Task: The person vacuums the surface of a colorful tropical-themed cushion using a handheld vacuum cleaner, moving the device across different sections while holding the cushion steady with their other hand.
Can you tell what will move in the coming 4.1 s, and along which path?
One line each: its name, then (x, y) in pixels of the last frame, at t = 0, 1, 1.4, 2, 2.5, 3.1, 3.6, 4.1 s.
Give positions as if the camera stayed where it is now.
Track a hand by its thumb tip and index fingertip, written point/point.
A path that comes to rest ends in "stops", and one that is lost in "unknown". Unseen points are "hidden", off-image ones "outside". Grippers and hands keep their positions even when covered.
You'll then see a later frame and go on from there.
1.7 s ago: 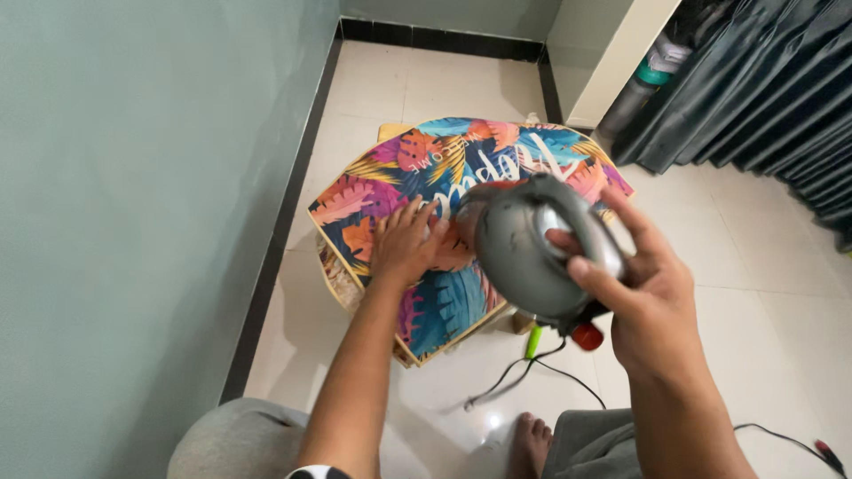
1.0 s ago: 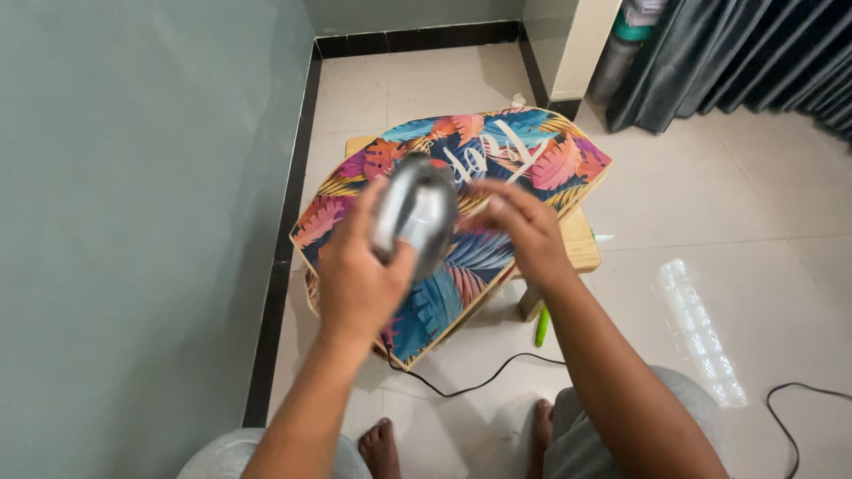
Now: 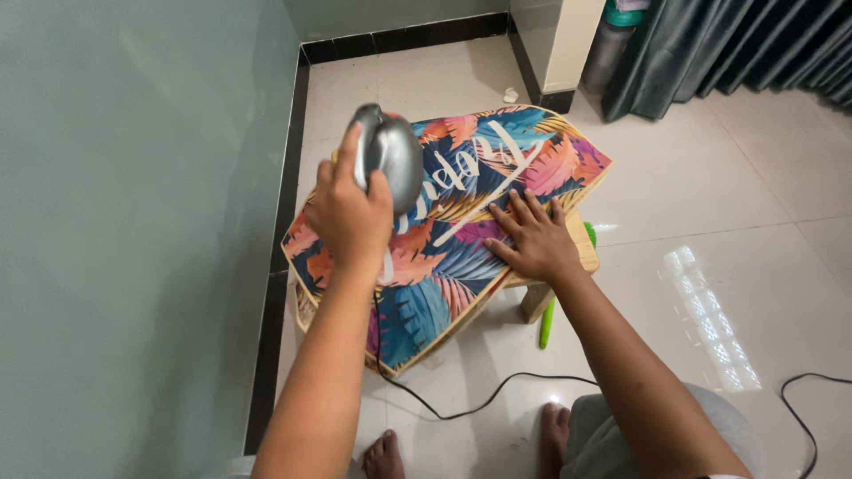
gray handheld vacuum cleaner: (389, 160) (404, 158) (411, 242) (455, 167) (440, 270) (454, 204) (400, 291) (450, 233)
colorful tropical-print mat: (442, 220) (444, 219) (460, 217) (454, 231) (447, 189) (439, 214) (455, 185) (453, 203)
left hand: (368, 174)/(352, 123) (381, 168)/(372, 115) (374, 258)/(372, 191) (432, 182)/(426, 129) (395, 285)/(405, 212) (422, 233)/(427, 180) (349, 304)/(356, 245) (426, 272)/(432, 220)
right hand: (489, 243)/(495, 204) (488, 242)/(497, 203) (501, 231)/(503, 204) (500, 230)/(509, 201) (512, 223)/(523, 204) (510, 227)/(524, 190) (487, 233)/(515, 218) (543, 222)/(565, 191)

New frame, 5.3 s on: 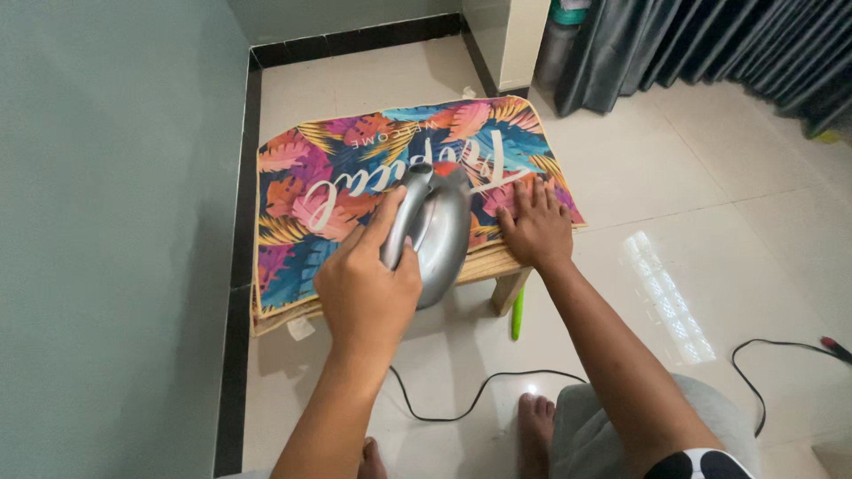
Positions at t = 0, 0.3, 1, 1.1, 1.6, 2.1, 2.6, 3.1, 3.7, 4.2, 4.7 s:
gray handheld vacuum cleaner: (434, 229) (439, 231) (450, 211) (453, 190) (374, 232) (395, 205) (420, 169) (403, 233) (385, 234) (426, 213) (363, 298)
colorful tropical-print mat: (399, 193) (397, 192) (396, 196) (395, 197) (422, 188) (429, 192) (440, 202) (438, 172) (431, 157) (395, 183) (403, 186)
left hand: (403, 246)/(398, 188) (409, 246)/(402, 187) (440, 239)/(436, 172) (435, 227)/(431, 164) (352, 229)/(317, 143) (368, 219)/(358, 157) (381, 157)/(392, 112) (357, 213)/(387, 160) (343, 233)/(363, 158) (388, 221)/(402, 165) (315, 297)/(337, 230)
right hand: (500, 211)/(521, 180) (499, 212)/(521, 181) (499, 213)/(522, 180) (499, 213)/(521, 181) (500, 214)/(523, 181) (500, 215)/(522, 183) (499, 215)/(524, 183) (499, 216)/(522, 183) (490, 229)/(500, 198) (477, 230)/(499, 193) (485, 229)/(490, 196)

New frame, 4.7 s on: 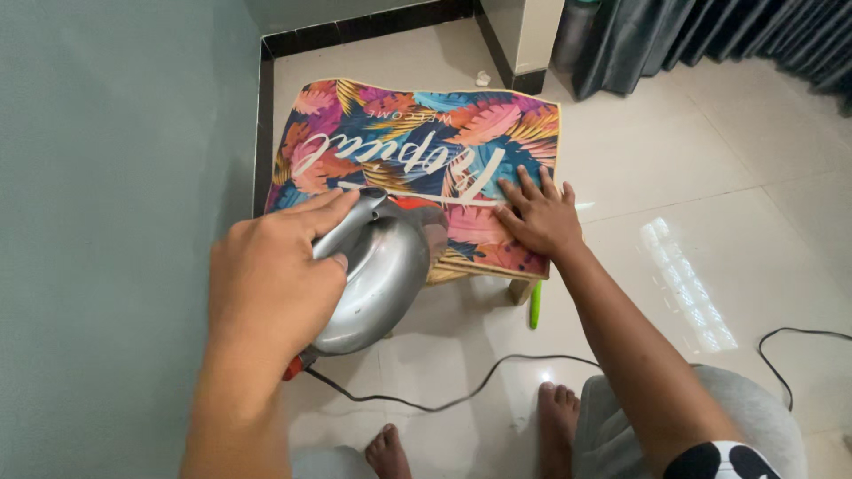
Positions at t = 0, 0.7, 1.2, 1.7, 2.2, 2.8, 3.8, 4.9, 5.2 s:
gray handheld vacuum cleaner: (377, 270) (378, 241) (446, 206) (479, 189) (466, 268) (493, 217) (520, 135) (456, 156) (457, 265)
colorful tropical-print mat: (415, 166) (421, 158) (406, 150) (401, 163) (411, 164) (415, 164) (410, 161) (400, 164) (412, 165)
left hand: (329, 267)/(352, 200) (337, 227)/(348, 159) (410, 197)/(432, 145) (449, 198)/(459, 150) (424, 281)/(445, 214) (455, 236)/(472, 175) (518, 168)/(524, 116) (465, 198)/(459, 138) (443, 314)/(452, 221)
right hand: (497, 211)/(503, 178) (495, 213)/(502, 181) (495, 211)/(503, 178) (512, 199)/(525, 168) (525, 193)/(544, 172) (533, 199)/(544, 176) (529, 197)/(544, 185) (519, 198)/(536, 179) (520, 198)/(535, 180)

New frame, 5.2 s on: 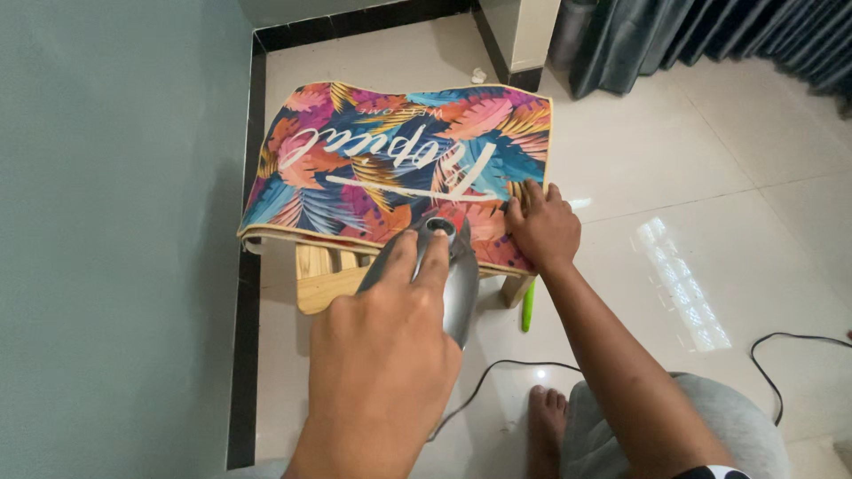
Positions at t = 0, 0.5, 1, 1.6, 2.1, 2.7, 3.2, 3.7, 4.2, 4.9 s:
gray handheld vacuum cleaner: (442, 277) (450, 158) (458, 253) (442, 226) (454, 152) (483, 172) (480, 168) (505, 157) (557, 220) (528, 214)
colorful tropical-print mat: (399, 170) (379, 164) (401, 164) (398, 159) (389, 171) (390, 165) (390, 165) (392, 177) (381, 193) (364, 197)
left hand: (427, 328)/(437, 231) (428, 161)/(427, 113) (425, 245)/(436, 186) (404, 240)/(417, 180) (433, 184)/(441, 126) (484, 171)/(457, 112) (460, 120)/(443, 97) (426, 238)/(387, 208) (415, 227)/(373, 193) (414, 224)/(372, 195)
right hand: (512, 201)/(527, 183) (512, 201)/(527, 182) (510, 204)/(528, 184) (509, 203)/(527, 182) (510, 206)/(528, 184) (517, 196)/(529, 134) (457, 219)/(514, 135) (528, 158)/(547, 110) (607, 220)/(599, 152) (575, 219)/(564, 147)

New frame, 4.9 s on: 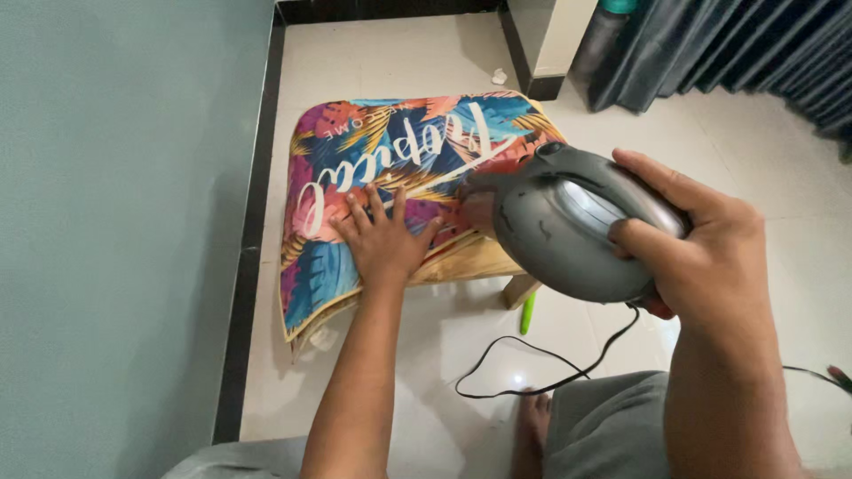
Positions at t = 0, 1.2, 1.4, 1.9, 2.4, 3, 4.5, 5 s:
gray handheld vacuum cleaner: (575, 224) (570, 216) (516, 182) (574, 234) (572, 249) (533, 223) (521, 242) (527, 254)
colorful tropical-print mat: (399, 190) (393, 201) (382, 214) (388, 219) (386, 208) (375, 209) (390, 215) (399, 217)
left hand: (436, 221)/(395, 188) (415, 232)/(397, 198) (451, 234)/(422, 200) (425, 232)/(394, 190) (429, 229)/(386, 192) (424, 229)/(380, 194) (411, 232)/(366, 203) (381, 245)/(342, 205)
right hand: (626, 234)/(619, 161) (634, 222)/(628, 155) (556, 187)/(562, 131) (643, 232)/(637, 165) (612, 250)/(605, 176) (575, 230)/(583, 169) (560, 250)/(554, 179) (564, 270)/(554, 195)

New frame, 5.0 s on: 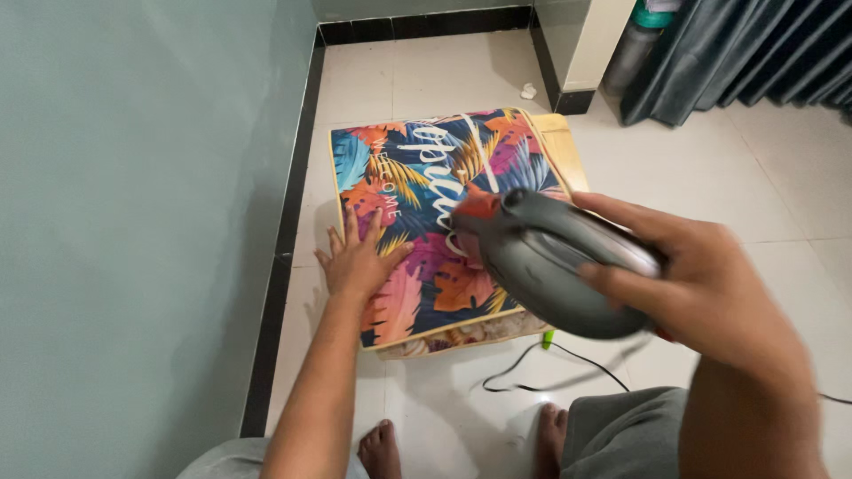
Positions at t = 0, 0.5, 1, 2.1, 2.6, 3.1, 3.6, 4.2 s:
gray handheld vacuum cleaner: (559, 263) (505, 208) (510, 225) (500, 212) (490, 222) (534, 224) (525, 239) (519, 237)
left hand: (413, 250)/(377, 209) (375, 224)/(318, 217) (381, 223)/(332, 215) (372, 225)/(337, 223) stops
right hand: (597, 281)/(589, 207) (534, 215)/(541, 161) (544, 230)/(546, 176) (548, 224)/(557, 168) (525, 233)/(531, 187) (585, 220)/(585, 176) (550, 264)/(563, 204) (550, 242)/(555, 192)

